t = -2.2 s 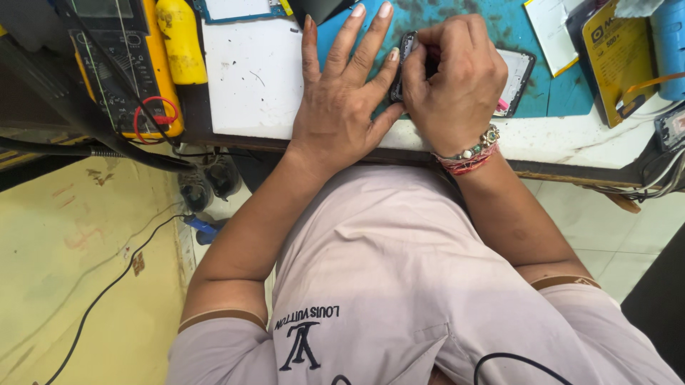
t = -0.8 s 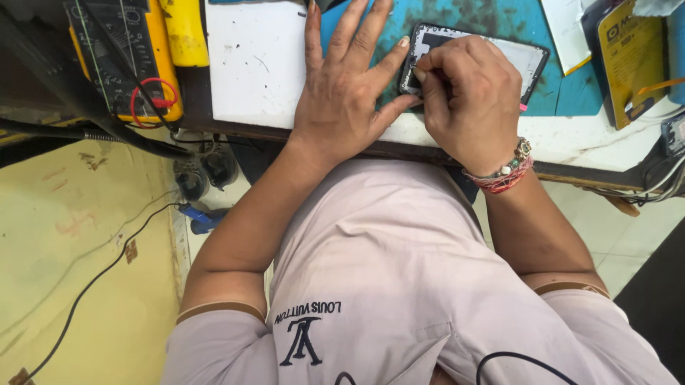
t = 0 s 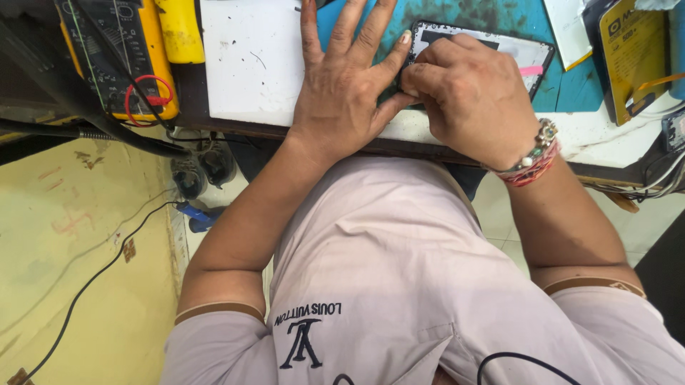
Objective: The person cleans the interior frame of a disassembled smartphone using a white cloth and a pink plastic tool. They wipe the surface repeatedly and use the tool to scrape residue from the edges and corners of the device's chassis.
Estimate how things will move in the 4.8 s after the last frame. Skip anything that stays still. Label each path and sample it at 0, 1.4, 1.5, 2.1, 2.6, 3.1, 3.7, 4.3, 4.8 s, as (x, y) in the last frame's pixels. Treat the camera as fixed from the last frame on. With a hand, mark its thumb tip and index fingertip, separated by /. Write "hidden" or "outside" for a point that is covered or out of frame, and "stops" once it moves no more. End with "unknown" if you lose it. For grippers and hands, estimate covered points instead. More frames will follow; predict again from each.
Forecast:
smartphone chassis frame: (476, 67) (461, 74) (456, 73) (457, 67) (454, 67) (453, 67) (456, 67) (465, 58) (455, 54)
pink utility knife: (476, 81) hidden hidden hidden (511, 34) (504, 61) (496, 91) hidden hidden
left hand: (412, 99)/(404, 45) (442, 165)/(437, 52) (437, 164)/(438, 50) (438, 155)/(436, 51) (434, 153)/(434, 53) (431, 154)/(434, 54) (434, 159)/(419, 23) (436, 145)/(420, 21) (432, 138)/(418, 18)
right hand: (416, 92)/(412, 89) (516, 66)/(518, 26) (504, 44)/(504, 4) outside (473, 1)/outside (460, 26)/(457, 24) (438, 87)/(438, 83) (466, 49)/(466, 49) outside/(480, 7)

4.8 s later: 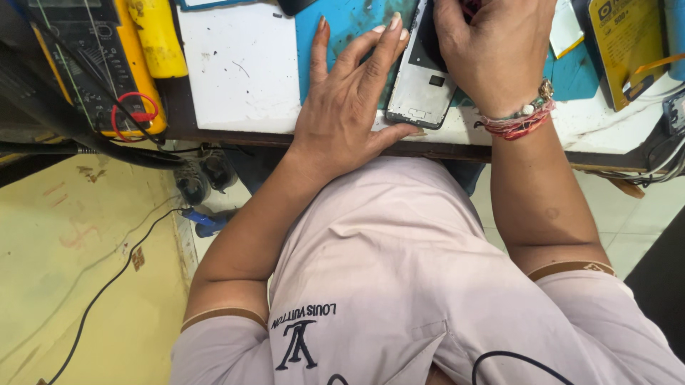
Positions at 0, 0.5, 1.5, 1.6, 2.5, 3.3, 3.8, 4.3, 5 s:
smartphone chassis frame: (432, 56) (432, 56) (435, 60) (435, 62) (446, 61) (425, 90) (429, 47) (387, 56) (386, 52)
pink utility knife: hidden hidden (455, 117) (455, 119) (526, 97) (582, 142) (458, 152) (531, 55) (510, 17)
left hand: (419, 139)/(392, 23) (418, 139)/(393, 23) (410, 127)/(386, 22) (408, 127)/(386, 23) (444, 132)/(416, 25) (386, 76)/(400, 75) (398, 63)/(385, 8) (378, 66)/(366, 7) (380, 62)/(360, 6)

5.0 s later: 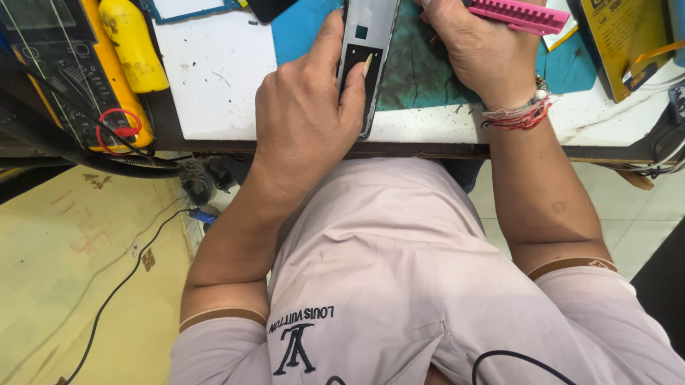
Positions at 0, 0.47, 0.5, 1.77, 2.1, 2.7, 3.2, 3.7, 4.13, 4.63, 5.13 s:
pink utility knife: (495, 10) (494, 9) (494, 10) (489, 10) (483, 23) (464, 66) (447, 108) (436, 138) (428, 153) (482, 79) (475, 46)
right hand: outside/(426, 3) (433, 3)/(420, 16) (433, 4)/(421, 16) (429, 3)/(421, 19) (422, 11)/(414, 14) (411, 55)/(404, 51) (398, 95)/(393, 91) (390, 125)/(385, 123) (384, 145)/(380, 141) (423, 63)/(428, 49) (418, 34)/(417, 31)

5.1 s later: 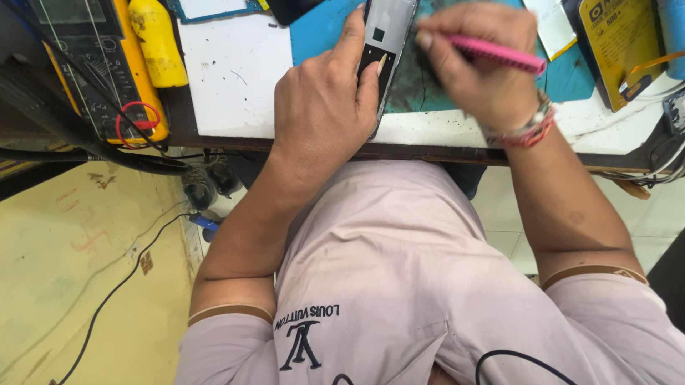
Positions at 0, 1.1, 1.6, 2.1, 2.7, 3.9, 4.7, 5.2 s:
smartphone chassis frame: (380, 53) (387, 57) (382, 55) (388, 53) (387, 53) (390, 50) (394, 54) (394, 57)
pink utility knife: (482, 49) (477, 60) (429, 167) (452, 131) (459, 109) (457, 117) (508, 26) (455, 149)
left hand: (376, 68)/(356, 4) (382, 69)/(367, 4) (379, 65)/outside (386, 66)/outside (386, 66)/(366, 2) (386, 60)/outside (389, 66)/(370, 2) (391, 68)/(373, 5)
right hand: (427, 39)/(427, 35) (426, 62)/(420, 58) (399, 136)/(391, 132) (415, 100)/(411, 101) (416, 80)/(416, 75) (416, 85)/(412, 87) (458, 23)/(449, 20) (403, 128)/(404, 128)

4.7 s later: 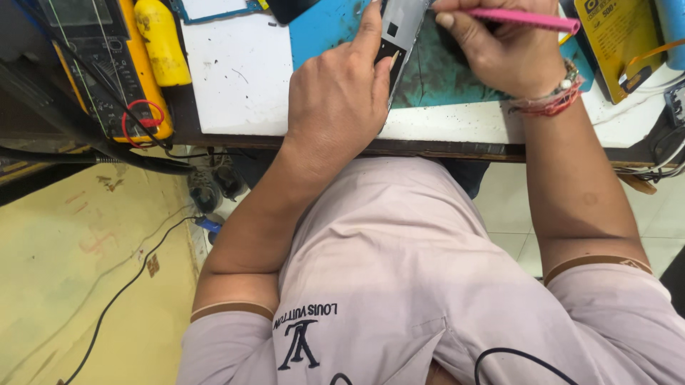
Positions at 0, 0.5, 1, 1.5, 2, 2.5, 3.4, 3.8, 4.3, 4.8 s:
smartphone chassis frame: (394, 50) (393, 53) (394, 65) (404, 67) (412, 86) (411, 85) (412, 88) (414, 82) (407, 83) (404, 80)
pink utility knife: (505, 16) (451, 141) (569, 9) outside stops
small bluish-white cloth: hidden hidden hidden hidden (441, 79) (354, 54) (420, 64) (341, 68) (386, 39) (360, 43)
left hand: (389, 63)/outside (391, 64)/(371, 1) (381, 72)/(374, 30) (403, 120)/(397, 88) (422, 145)/(416, 123) (409, 129)/(415, 117) (409, 128)/(411, 117) (404, 126)/(410, 117) (409, 125)/(407, 115) (406, 123)/(403, 113)
right hand: (459, 16)/(450, 14) (404, 124)/(404, 124) (529, 35)/(557, 60) outside (465, 104)/(462, 94) (389, 52)/(387, 47) (426, 64)/(427, 51) (365, 67)/(355, 66) (400, 74)/(387, 57) (367, 50)/(381, 33)

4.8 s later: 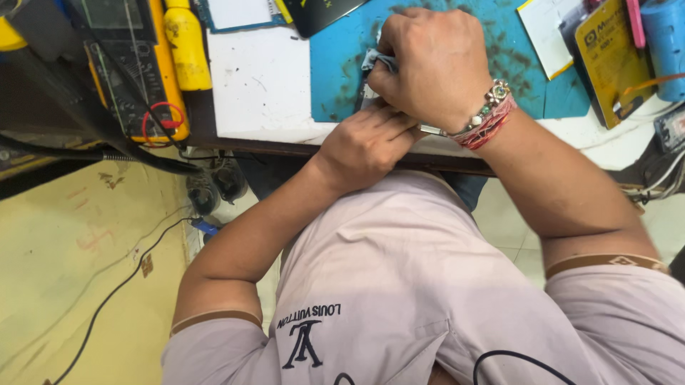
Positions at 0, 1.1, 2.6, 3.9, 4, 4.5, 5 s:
smartphone chassis frame: (416, 98) (417, 95) (425, 94) (417, 63) (402, 76) (413, 80) (411, 83)
small bluish-white cloth: (378, 62) (380, 60) (390, 64) (553, 81) (563, 78) (486, 86) (375, 18)
left hand: (416, 138)/(413, 128) (418, 134)/(415, 124) (424, 134)/(422, 123) (419, 84)/(399, 62) (399, 87)/(391, 63) (399, 161)/(394, 140) (429, 136)/(425, 102)
right hand: (384, 69)/(398, 55) (381, 67)/(390, 58) (392, 74)/(407, 59) (560, 98)/(572, 83) (550, 99)/(576, 77) (489, 97)/(497, 84) (388, 35)/(396, 30)

